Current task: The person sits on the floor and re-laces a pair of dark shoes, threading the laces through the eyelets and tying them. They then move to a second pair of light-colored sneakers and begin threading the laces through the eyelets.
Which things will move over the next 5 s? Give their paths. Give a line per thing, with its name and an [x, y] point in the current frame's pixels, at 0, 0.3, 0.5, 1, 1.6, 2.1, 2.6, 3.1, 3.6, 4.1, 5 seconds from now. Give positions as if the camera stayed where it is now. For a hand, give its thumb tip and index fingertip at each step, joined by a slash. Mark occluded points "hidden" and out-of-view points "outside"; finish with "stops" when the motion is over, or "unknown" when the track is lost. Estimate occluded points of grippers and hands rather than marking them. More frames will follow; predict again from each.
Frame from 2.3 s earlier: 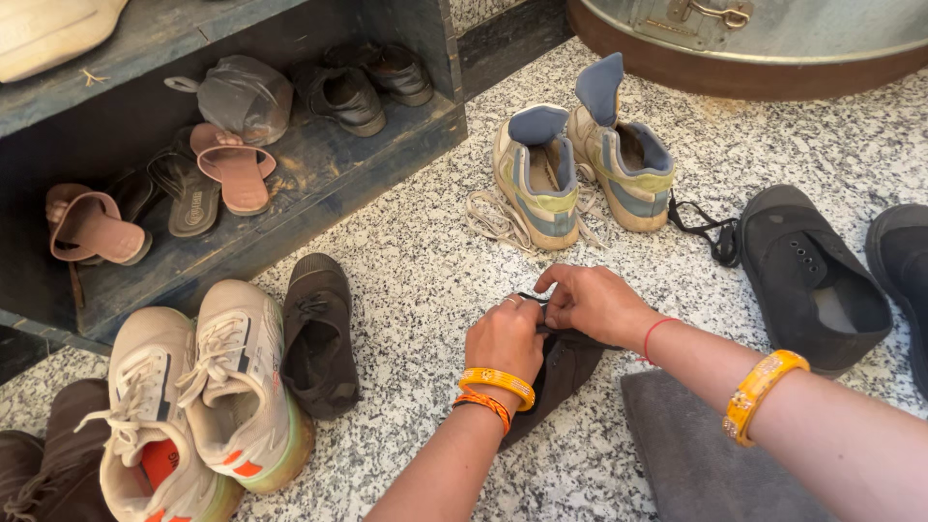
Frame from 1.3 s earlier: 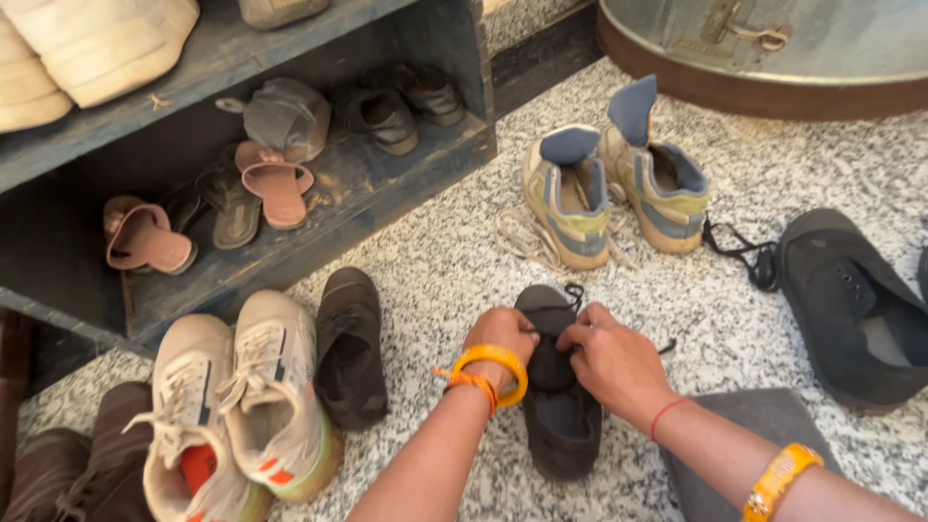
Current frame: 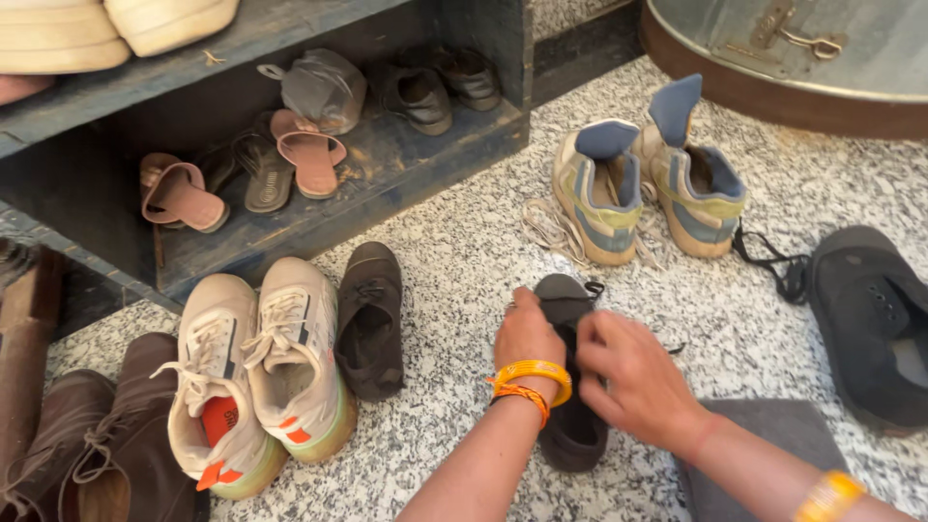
dark canvas shoe: [574, 377] [552, 372] [541, 371] [548, 372] [557, 380] [556, 361] [565, 372] [554, 390] [567, 394] [559, 377] [565, 378]
black shoelace: [593, 293] [588, 347] [560, 327] [558, 313] [552, 304] [580, 339] [585, 302] [585, 268] [587, 246] [620, 256] [617, 379]
left hand: [539, 325]/[529, 305] [525, 333]/[521, 308] [519, 347]/[532, 311] [532, 341]/[523, 318] [532, 346]/[509, 315] [521, 326]/[523, 290] [551, 357]/[545, 326] [570, 335]/[564, 324] [558, 326]/[532, 318] [582, 466]/[589, 461] [536, 342]/[518, 312]
right hand: [590, 381]/[596, 370] [674, 341]/[671, 348] [595, 345]/[591, 364] [575, 333]/[579, 324] [548, 351]/[566, 350] [599, 346]/[626, 364] [600, 273]/[629, 278] [616, 228]/[634, 210] [634, 149]/[639, 140] [683, 129]/[685, 123] [566, 302]/[570, 317]

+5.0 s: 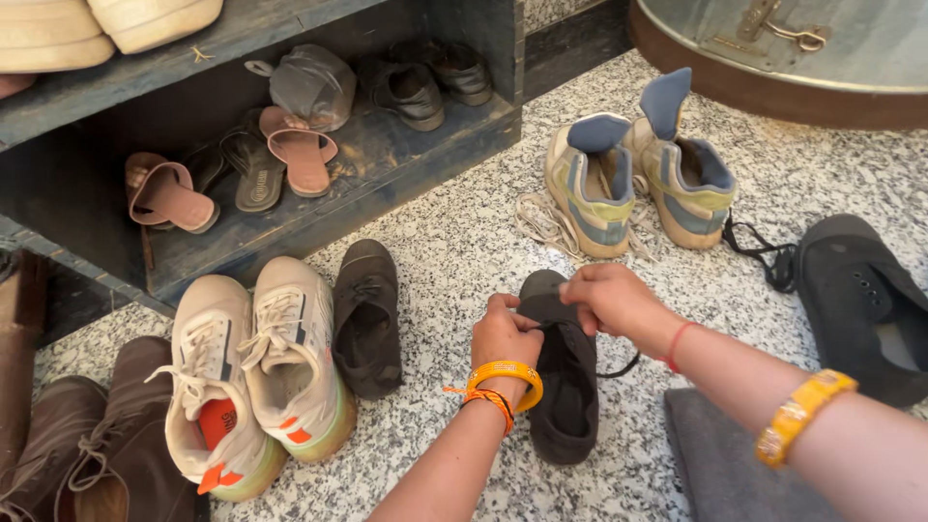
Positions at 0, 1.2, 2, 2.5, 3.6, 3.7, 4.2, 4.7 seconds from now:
dark canvas shoe: [563, 368] [566, 380] [565, 379] [565, 379] [541, 369] [538, 366] [557, 384] [539, 385]
black shoelace: [615, 368] [550, 341] [549, 335] [553, 339] [524, 312] [522, 307] [432, 269] [544, 354]
left hand: [533, 333]/[514, 304] [538, 338]/[526, 316] [546, 344]/[548, 329] [543, 340]/[550, 333] [501, 290]/[504, 292] [503, 288]/[508, 290] [320, 208]/[320, 207] [508, 333]/[506, 324]
right hand: [563, 293]/[567, 308] [561, 341]/[564, 347] [556, 336]/[561, 343] [559, 347]/[560, 348] [547, 390]/[589, 336] [540, 387]/[593, 324] [584, 389]/[600, 321] [581, 386]/[588, 379]

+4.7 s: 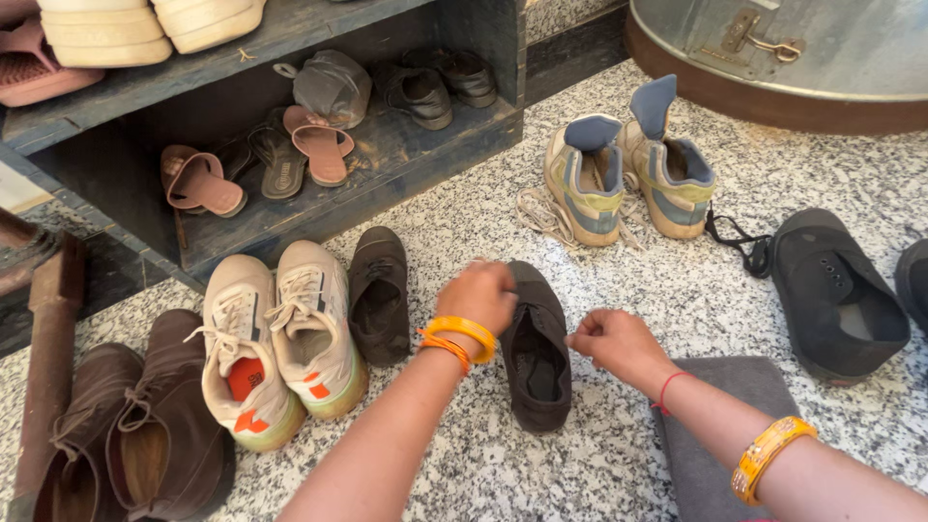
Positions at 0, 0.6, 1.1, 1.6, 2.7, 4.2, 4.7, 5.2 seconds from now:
dark canvas shoe: [535, 347] [529, 348] [542, 357] [541, 353] [548, 350] [553, 349] [554, 353] [531, 344]
black shoelace: [539, 318] [523, 314] [548, 297] [531, 295] [477, 304] [479, 306] [544, 316] [622, 276]
left hand: [507, 298]/[505, 290] [510, 327]/[512, 311] [533, 269]/[546, 267] [518, 289]/[521, 285] [539, 317]/[536, 320] [547, 318]/[541, 321] [547, 320]/[543, 306] [504, 333]/[508, 293]
right hand: [572, 347]/[578, 342] [537, 358]/[524, 330] [550, 282]/[552, 269] [547, 358]/[553, 311] [571, 325]/[571, 305] [572, 318]/[562, 308] [563, 319]/[563, 319] [761, 229]/[751, 221]

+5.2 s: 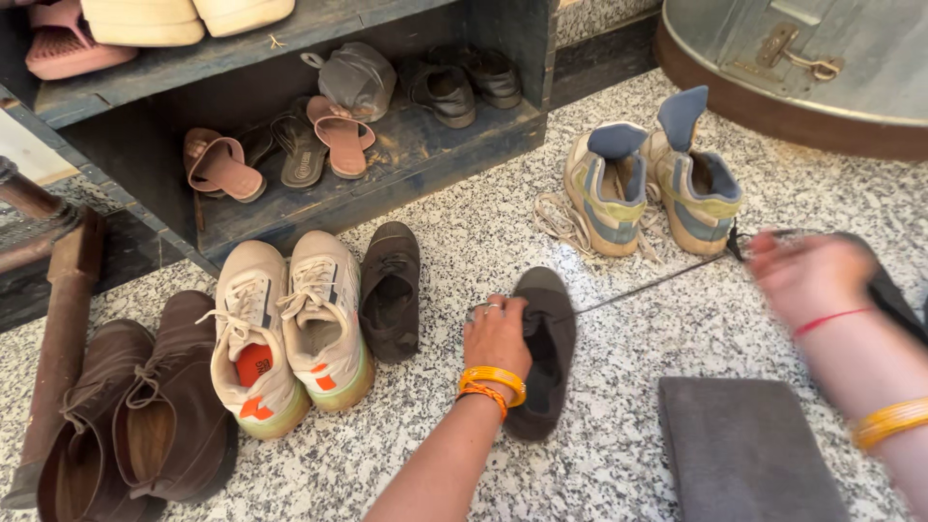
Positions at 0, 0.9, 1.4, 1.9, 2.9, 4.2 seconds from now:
dark canvas shoe: [542, 352] [553, 358] [554, 359] [550, 362] [562, 364] [577, 365]
black shoelace: [638, 289] [592, 324] [558, 324] [548, 325] [547, 327] [545, 377]
left hand: [515, 339]/[522, 298] [548, 346]/[535, 314] [545, 344]/[531, 323] [537, 326]/[535, 321] [543, 324]/[540, 325] [510, 338]/[504, 330]
right hand: [786, 251]/[776, 242] [586, 297]/[585, 289] [580, 321]/[578, 301] [561, 336]/[567, 311] [555, 338]/[571, 302] [579, 343]/[589, 310]

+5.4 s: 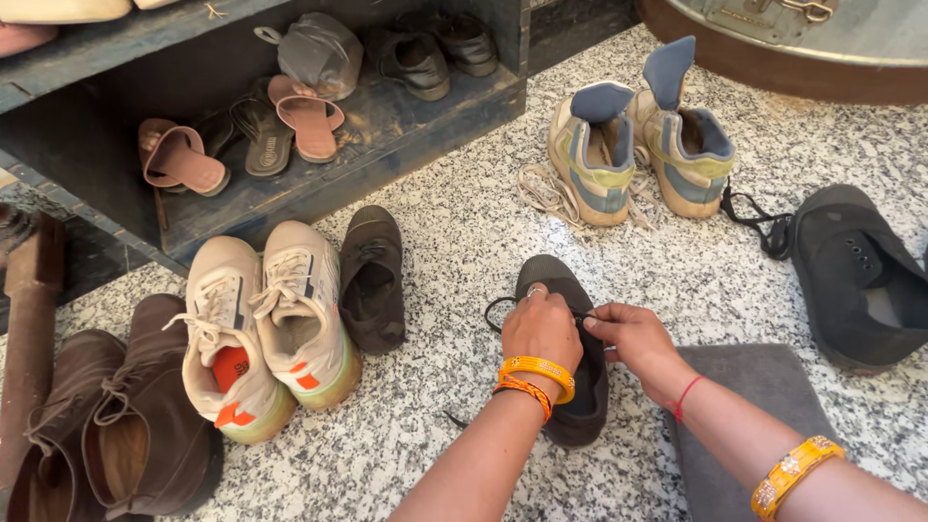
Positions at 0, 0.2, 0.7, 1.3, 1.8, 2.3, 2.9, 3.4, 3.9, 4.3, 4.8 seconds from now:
dark canvas shoe: [583, 354] [586, 355] [573, 353] [562, 351] [564, 352] [570, 353] [562, 350] [563, 348] [556, 346] stops
black shoelace: [502, 304] [501, 305] [495, 307] [541, 316] [558, 319] [455, 313] [545, 310] [555, 308] [601, 278] [561, 308] [588, 303]
left hand: [569, 320]/[560, 316] [571, 322]/[561, 315] [559, 318]/[558, 312] [536, 294]/[531, 291] [529, 283]/[517, 275] [559, 337]/[545, 306] [543, 309]/[532, 308] [546, 317]/[535, 316] [535, 317]/[525, 320] [537, 314]/[528, 315] [536, 328]/[522, 316]
right hand: [587, 321]/[584, 325] [586, 322]/[581, 324] [583, 328]/[578, 319] [588, 336]/[587, 322] [585, 332]/[588, 322] [573, 327]/[569, 308] [563, 304]/[572, 298] [579, 311]/[572, 267] [648, 252]/[654, 253] [583, 302]/[594, 288] [587, 267]/[584, 269]

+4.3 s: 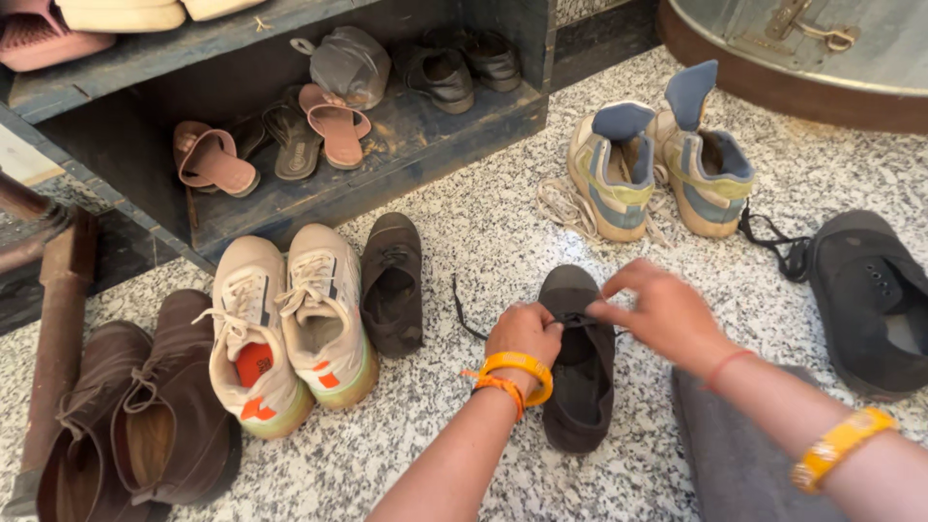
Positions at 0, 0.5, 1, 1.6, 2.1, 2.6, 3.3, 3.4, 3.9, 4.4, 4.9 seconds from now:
black shoelace: [583, 319] [610, 315] [560, 317] [558, 317] [554, 317] [573, 312] [570, 303] [570, 308] [557, 270] [508, 263] [550, 302]
left hand: [557, 324]/[548, 325] [556, 338]/[543, 325] [549, 338]/[546, 330] [551, 336]/[545, 325] [551, 336]/[544, 326] [556, 342]/[543, 320] [548, 338]/[544, 326] [550, 338]/[546, 325] [556, 250]/[553, 239] [473, 213]/[483, 218] [461, 234]/[457, 234]
right hand: [604, 314]/[616, 300] [610, 279]/[606, 281] [567, 313]/[566, 307] [561, 315]/[565, 311] [557, 308]/[557, 303] [576, 300]/[575, 294] [571, 296]/[561, 282] [572, 293]/[564, 282] [545, 220]/[542, 217] [539, 315]/[539, 307] [604, 262]/[601, 256]

